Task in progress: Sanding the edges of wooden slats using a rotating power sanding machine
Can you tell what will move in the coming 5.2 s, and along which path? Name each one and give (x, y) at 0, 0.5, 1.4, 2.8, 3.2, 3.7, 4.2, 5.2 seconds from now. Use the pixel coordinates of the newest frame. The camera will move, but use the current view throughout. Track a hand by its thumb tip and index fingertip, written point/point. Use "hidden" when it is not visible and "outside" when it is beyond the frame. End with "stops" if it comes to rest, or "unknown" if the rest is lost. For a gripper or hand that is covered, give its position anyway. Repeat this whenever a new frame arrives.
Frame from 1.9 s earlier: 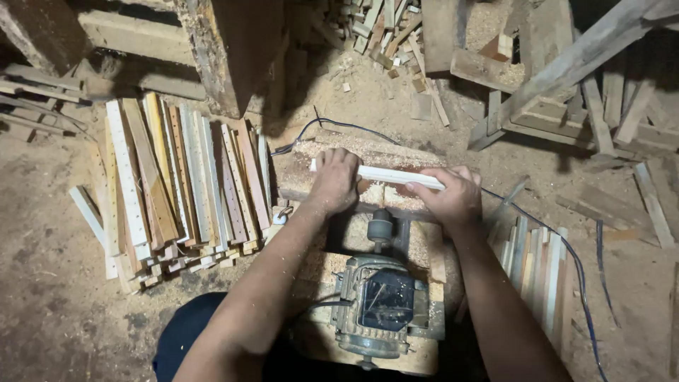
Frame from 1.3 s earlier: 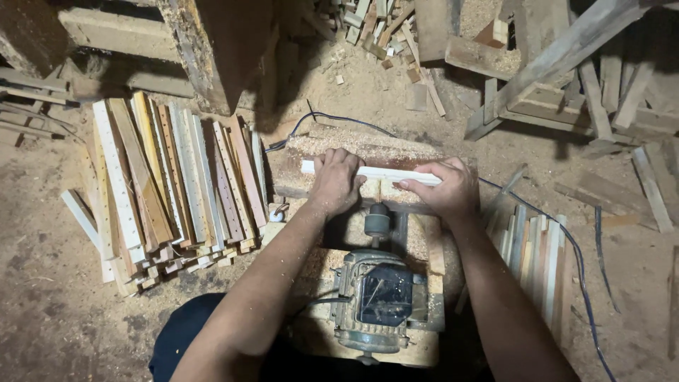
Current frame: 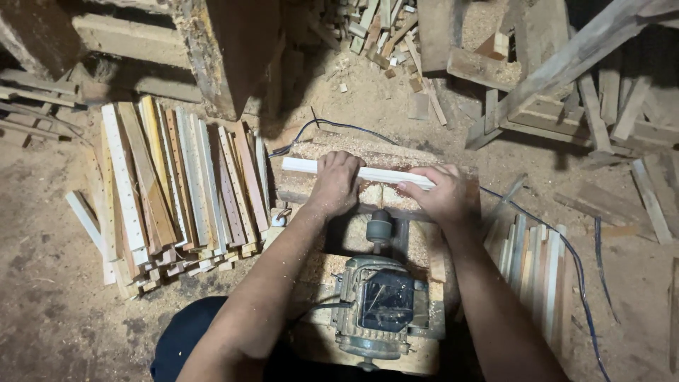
white wooden slat: (362, 173) (356, 175) (343, 174) (330, 174) (320, 170) (317, 172) (375, 168) (436, 178)
left hand: (361, 182)/(360, 170) (366, 182)/(361, 175) (367, 184)/(362, 174) (366, 186)/(362, 176) (367, 183)/(364, 170) (366, 185)/(362, 175) (331, 175)/(328, 160) (370, 184)/(370, 175)
right hand: (401, 187)/(411, 174) (397, 189)/(407, 176) (399, 189)/(408, 177) (398, 189)/(403, 177) (391, 185)/(394, 172) (392, 188)/(394, 175) (437, 174)/(439, 170) (395, 185)/(409, 174)

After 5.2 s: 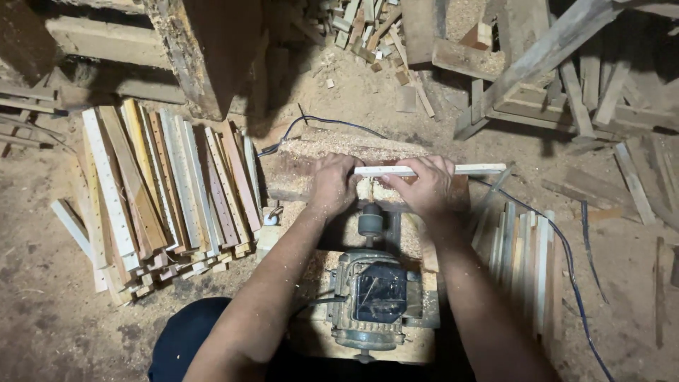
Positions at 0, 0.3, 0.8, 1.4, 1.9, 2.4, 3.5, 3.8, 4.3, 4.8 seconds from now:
white wooden slat: (424, 170) (429, 171) (434, 171) (436, 176) (425, 175) (424, 178) (401, 172) (400, 174) (393, 173) (389, 174)
left hand: (360, 179)/(359, 170) (360, 179)/(361, 170) (362, 178)/(365, 168) (362, 180)/(363, 173) (357, 178)/(354, 171) (357, 182)/(354, 176) (354, 180)/(344, 169) (361, 178)/(356, 172) stops
right hand: (384, 178)/(398, 167) (384, 179)/(398, 169) (384, 181)/(400, 168) (384, 180)/(400, 174) (384, 179)/(399, 171) (386, 182)/(399, 174) (398, 181)/(413, 169) (402, 181)/(415, 175) (401, 180)/(414, 168) (398, 182)/(410, 175)

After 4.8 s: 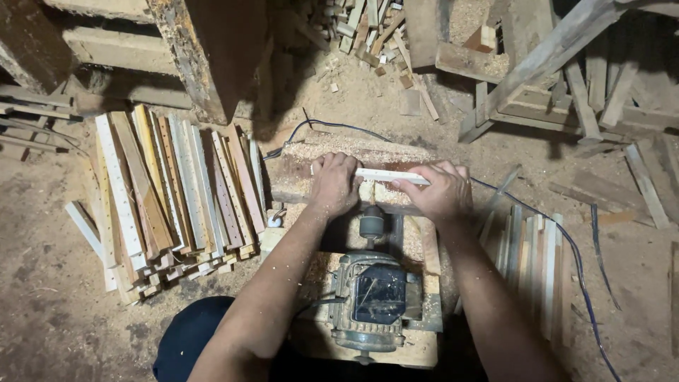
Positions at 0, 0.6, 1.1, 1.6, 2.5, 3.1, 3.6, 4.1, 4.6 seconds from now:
white wooden slat: (389, 176) (382, 173) (376, 176) (366, 173) (352, 172) (349, 174) (337, 171) (330, 169) (324, 170)
right hand: (397, 184)/(410, 177) (397, 181)/(409, 173) (394, 184)/(407, 177) (395, 182)/(403, 175) (393, 183)/(400, 174) (392, 183)/(401, 176) (388, 181)/(393, 174) (392, 181)/(396, 173) (386, 181)/(389, 174)

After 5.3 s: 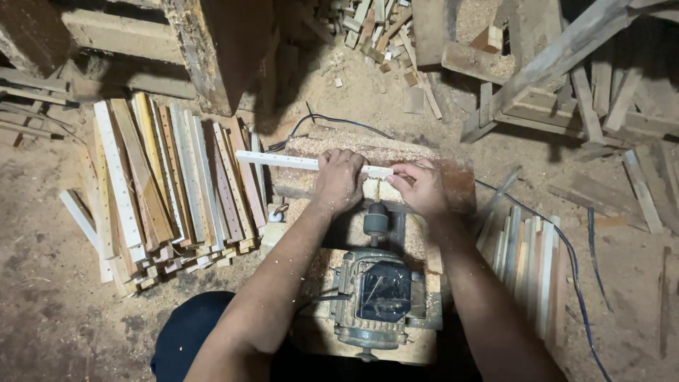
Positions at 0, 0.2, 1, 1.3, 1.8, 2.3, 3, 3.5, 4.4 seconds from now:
white wooden slat: (315, 164) (315, 165) (320, 164) (262, 132) (196, 161) (248, 167) stops
light tan wooden slat: hidden hidden hidden hidden hidden hidden hidden (523, 275) (518, 304)
left hand: (365, 176)/(362, 169) (363, 176)/(362, 170) (325, 169)/(325, 163) (236, 171)/(236, 160) (154, 154)/(148, 149) (266, 144)/(266, 133) (497, 223)/(486, 210) (498, 292)/(491, 289) (521, 302)/(511, 295)
right hand: (391, 179)/(392, 170) (391, 180)/(394, 171) (388, 171)/(389, 159) (271, 182)/(264, 170) (181, 200)/(180, 198) (267, 170)/(260, 156) (518, 240)/(517, 246) (516, 275)/(526, 282) (516, 281)/(525, 296)

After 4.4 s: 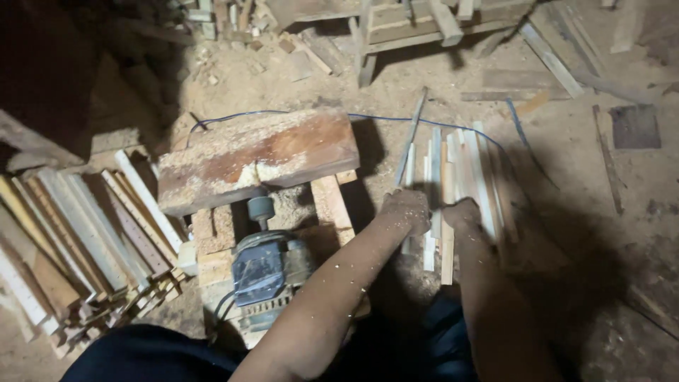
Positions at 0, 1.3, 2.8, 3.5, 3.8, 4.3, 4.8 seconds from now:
light tan wooden slat: (448, 223) (281, 140) (299, 139) (290, 141) (289, 141) (278, 144) (280, 147)
left hand: (423, 223)/(416, 219) (221, 166)/(217, 151) (237, 167)/(234, 157) stops
right hand: (437, 202)/(454, 212) (274, 149)/(268, 134) (261, 158)/(268, 142) (263, 157)/(269, 141) (260, 157)/(266, 142) (253, 161)/(257, 146) (252, 163)/(258, 148)

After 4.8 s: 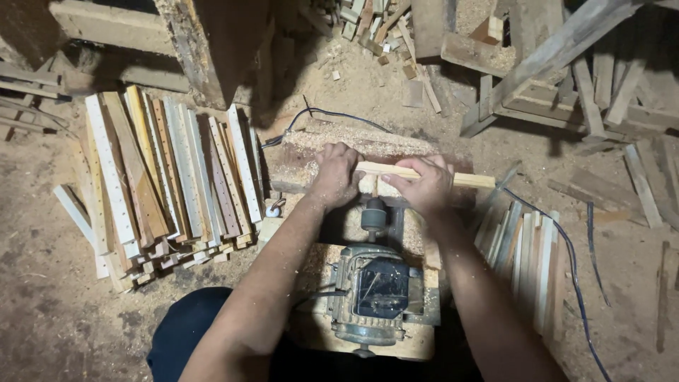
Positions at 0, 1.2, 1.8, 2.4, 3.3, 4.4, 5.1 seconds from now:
light tan wooden slat: (417, 174) (402, 168) (392, 168) (381, 164) (367, 162) (352, 159) (349, 163)
right hand: (386, 178)/(398, 167) (402, 178)/(415, 162) (402, 175)/(415, 164) (404, 175)/(416, 162) (401, 176)/(410, 163) stops

